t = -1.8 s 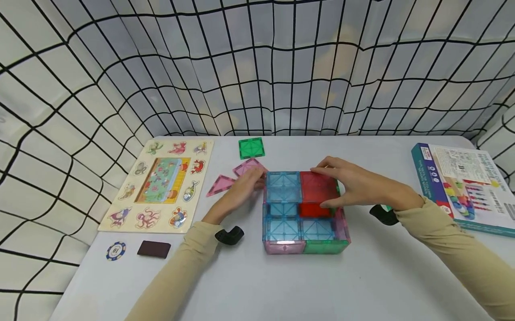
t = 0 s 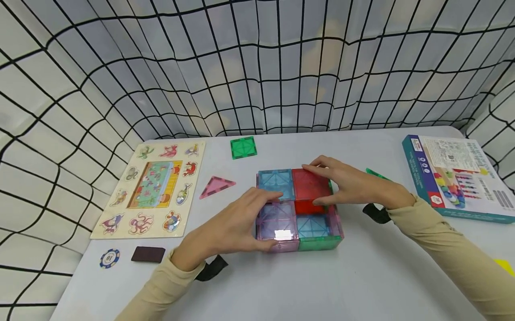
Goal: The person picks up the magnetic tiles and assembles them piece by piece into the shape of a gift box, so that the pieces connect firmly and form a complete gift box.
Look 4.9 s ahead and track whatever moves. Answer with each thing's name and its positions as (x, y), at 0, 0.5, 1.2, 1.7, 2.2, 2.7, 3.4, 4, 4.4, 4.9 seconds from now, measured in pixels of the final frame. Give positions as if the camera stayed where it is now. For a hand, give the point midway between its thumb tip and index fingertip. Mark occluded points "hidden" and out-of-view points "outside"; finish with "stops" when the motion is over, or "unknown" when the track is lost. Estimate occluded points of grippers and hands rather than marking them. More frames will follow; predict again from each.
green square magnetic tile: (243, 147) (243, 147) (243, 147) (243, 147) (243, 147) (243, 147) (243, 147) (245, 150) (242, 145) (328, 220)
left hand: (270, 218) (269, 224) (267, 218) (250, 211) (253, 214) (255, 211) (229, 164) (238, 150) (237, 150) (320, 220)
right hand: (298, 185) (299, 185) (299, 186) (301, 192) (291, 237) (288, 232) (315, 179) (320, 201) stops

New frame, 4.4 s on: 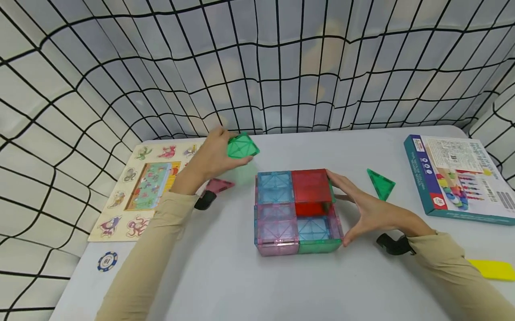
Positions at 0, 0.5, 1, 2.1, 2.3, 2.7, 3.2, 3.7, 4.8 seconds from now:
green square magnetic tile: (241, 146) (329, 223) (320, 222) stops
pink triangular magnetic tile: (218, 185) (218, 185) (218, 185) (218, 185) (218, 185) (218, 185) (218, 185) (217, 185) (236, 174)
left hand: (237, 151) (320, 223) (307, 213) (256, 211) (256, 210) (255, 210) (248, 204) (210, 180) (229, 181)
right hand: (319, 204) (322, 204) (322, 206) (321, 209) (321, 209) (322, 213) (327, 200) (332, 187) (319, 194)

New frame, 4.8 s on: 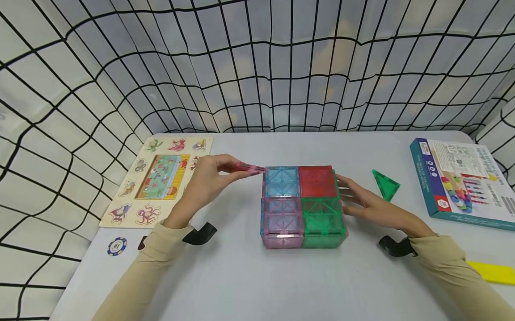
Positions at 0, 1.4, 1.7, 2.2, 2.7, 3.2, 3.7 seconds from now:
red square magnetic tile: (317, 181) (317, 181) (317, 181) (317, 181) (317, 181) (317, 181) (314, 162)
pink square magnetic tile: (283, 216) (283, 216) (283, 216) (283, 216) (283, 216) (283, 216) (280, 192)
green square magnetic tile: (323, 216) (323, 216) (323, 216) (323, 216) (323, 216) (323, 216) (318, 193)
pink triangular magnetic tile: (245, 168) (277, 190) (277, 189) (277, 190) (277, 190) (276, 191) (274, 170)
green triangular magnetic tile: (386, 185) (381, 188) (369, 171) (325, 190) (327, 191) (327, 191) (322, 171)
box of colorful magnetic tiles: (303, 206) (303, 206) (303, 206) (303, 206) (303, 206) (303, 206) (299, 187)
left hand: (238, 175) (268, 195) (268, 195) (269, 195) (267, 189) (253, 225) (265, 200)
right hand: (324, 191) (366, 188) (353, 175) (311, 192) (323, 175) (327, 220) (314, 200)

